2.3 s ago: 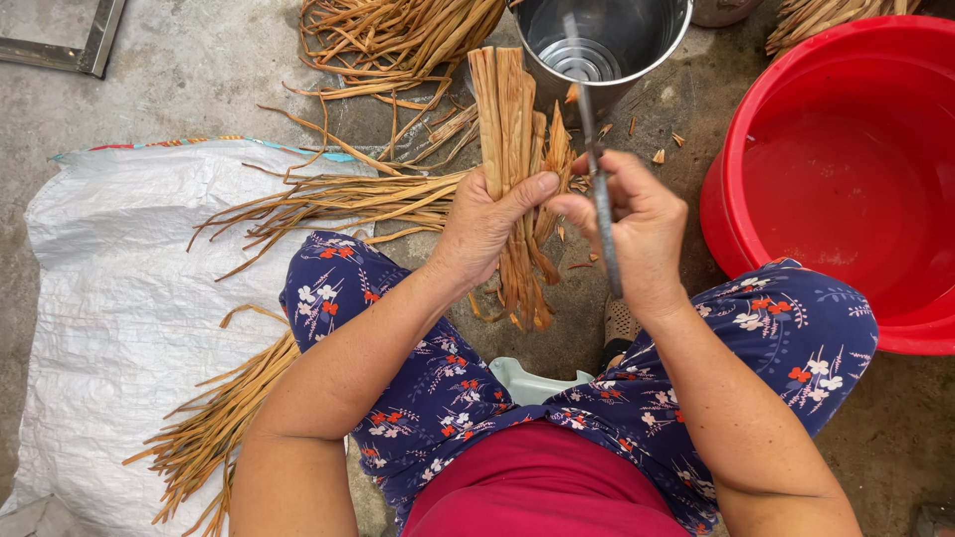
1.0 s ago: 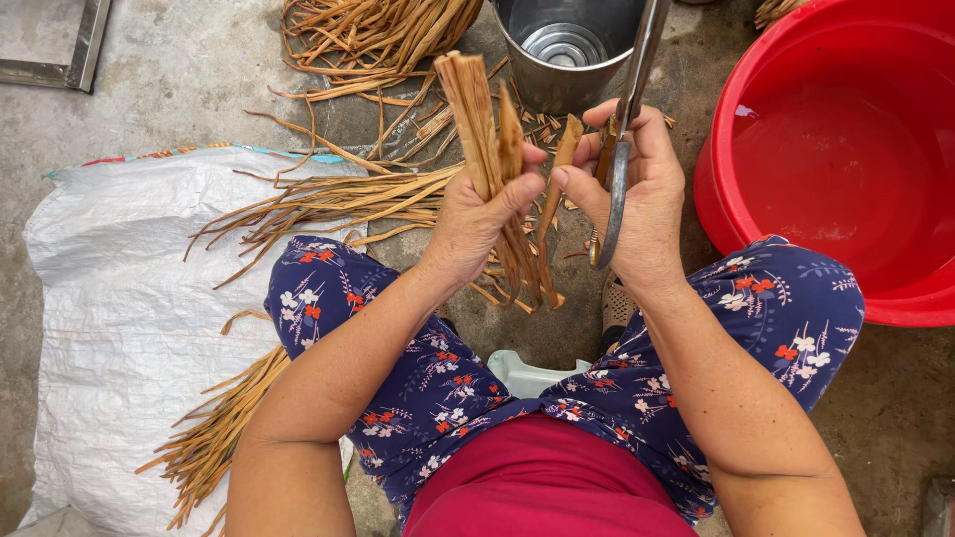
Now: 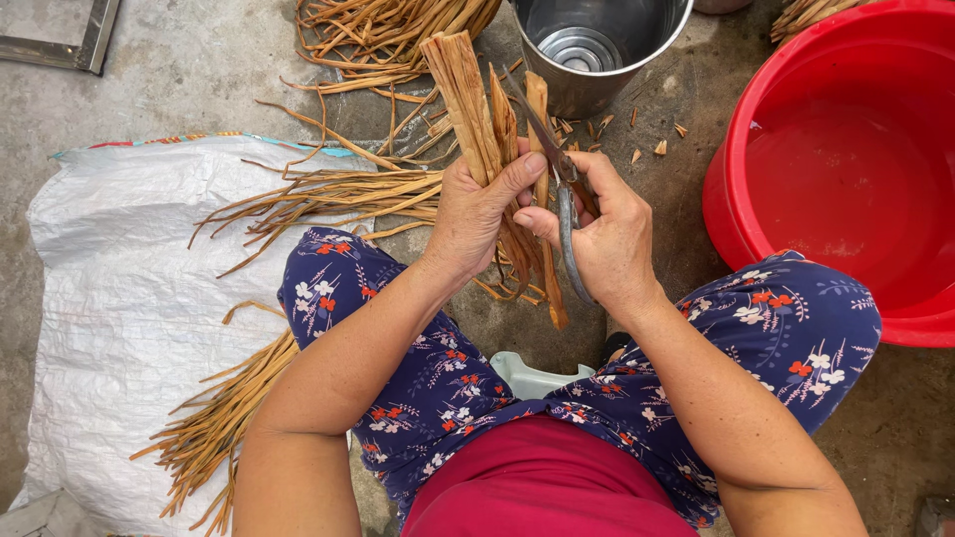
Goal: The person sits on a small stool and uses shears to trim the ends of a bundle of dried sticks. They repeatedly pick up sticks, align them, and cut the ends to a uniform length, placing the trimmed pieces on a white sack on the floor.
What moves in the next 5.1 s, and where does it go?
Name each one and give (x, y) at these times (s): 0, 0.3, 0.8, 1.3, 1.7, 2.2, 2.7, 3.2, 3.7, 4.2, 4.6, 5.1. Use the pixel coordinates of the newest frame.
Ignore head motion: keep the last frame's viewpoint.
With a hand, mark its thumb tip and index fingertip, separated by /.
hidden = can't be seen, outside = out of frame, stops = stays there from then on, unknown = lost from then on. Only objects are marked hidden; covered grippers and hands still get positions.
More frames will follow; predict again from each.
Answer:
large metal shears: (563, 167) (564, 166) (568, 164) (635, 146) (641, 131) (621, 143) (557, 172) (552, 172) (553, 171) (554, 178) (590, 153) (617, 148)
small bundle of dried tan stalks: (498, 172) (498, 171) (505, 177) (515, 179) (544, 200) (517, 185) (491, 177) (492, 179) (492, 180) (491, 178) (499, 182) (539, 209)
left hand: (532, 162)/(533, 151) (532, 159)/(534, 149) (536, 172)/(538, 162) (538, 163)/(552, 174) (591, 233)/(575, 165) (548, 185)/(550, 169) (509, 149)/(511, 133) (513, 152)/(517, 141) (514, 152)/(517, 140) (503, 150)/(509, 139) (513, 153)/(523, 143) (573, 202)/(559, 151)
right hand: (515, 217)/(552, 167) (526, 210)/(551, 169) (528, 211)/(559, 173) (570, 182)/(601, 141) (577, 174)/(604, 131) (560, 187)/(588, 142) (513, 236)/(551, 156) (510, 228)/(544, 162) (519, 220)/(537, 167) (516, 233)/(551, 173) (547, 194)/(569, 160) (557, 190)/(593, 141)

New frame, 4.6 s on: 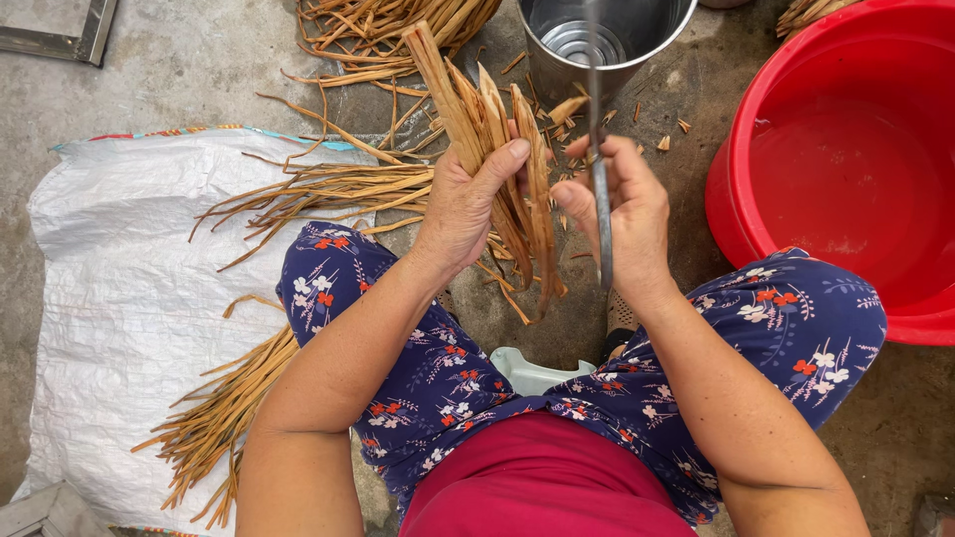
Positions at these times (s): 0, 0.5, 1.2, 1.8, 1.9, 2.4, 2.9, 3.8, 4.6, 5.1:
large metal shears: (595, 146) (623, 141) (630, 138) (609, 143) (583, 149) (563, 160) (565, 170) (595, 170) (656, 119) (576, 152)
small bundle of dried tan stalks: (501, 176) (542, 204) (533, 195) (523, 193) (511, 188) (514, 189) (514, 186) (531, 196) (527, 201) (504, 186)
left hand: (516, 146)/(526, 137) (577, 197)/(563, 145) (570, 203)/(558, 171) (545, 173)/(552, 172) (532, 162)/(539, 156) (531, 155)/(534, 155) (535, 158)/(540, 159) (555, 172)/(544, 127) (556, 182)/(564, 168) (525, 149)/(528, 139)
right hand: (551, 189)/(573, 154) (561, 184)/(598, 134) (563, 179)/(601, 129) (551, 193)/(599, 118) (533, 212)/(582, 134) (517, 227)/(571, 147) (522, 220)/(554, 157) (548, 197)/(574, 151) (595, 172)/(608, 120) (533, 212)/(575, 140)

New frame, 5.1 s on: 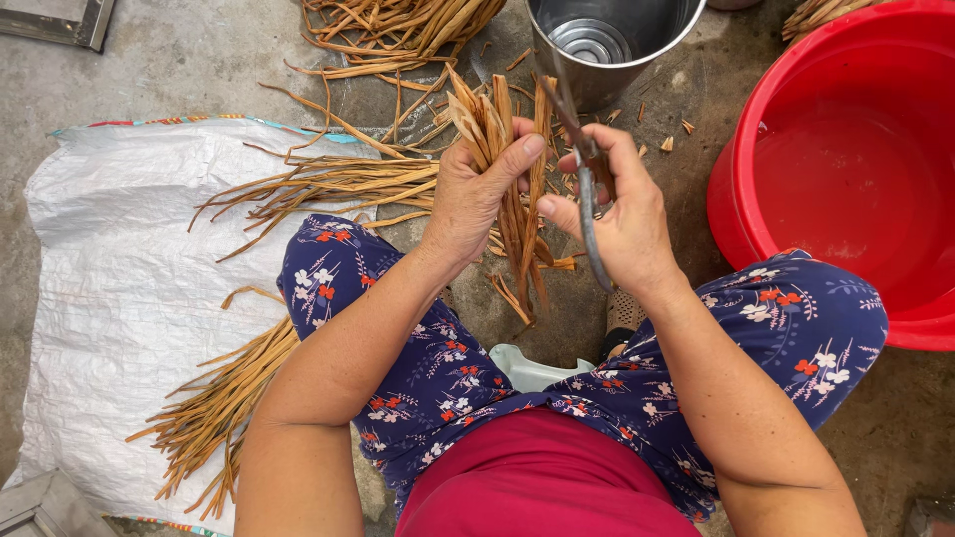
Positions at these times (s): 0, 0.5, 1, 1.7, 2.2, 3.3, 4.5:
large metal shears: (583, 149) (573, 161) (603, 133) (658, 129) (771, 140) (548, 192) (584, 143)
small bundle of dried tan stalks: (510, 182) (516, 182) (512, 182) (601, 163) (620, 196) (354, 95) (375, 106)
left hand: (532, 145)/(535, 135) (538, 147)/(540, 139) (524, 134)/(529, 121) (580, 195)/(558, 90) (622, 275)/(621, 287) (253, 72)/(273, 52) (289, 76)/(305, 52)
right hand: (539, 208)/(582, 137) (526, 211)/(563, 152) (541, 194)/(575, 141) (586, 135)/(613, 75) (721, 68)/(732, 75) (544, 216)/(525, 199) (594, 147)/(557, 159)

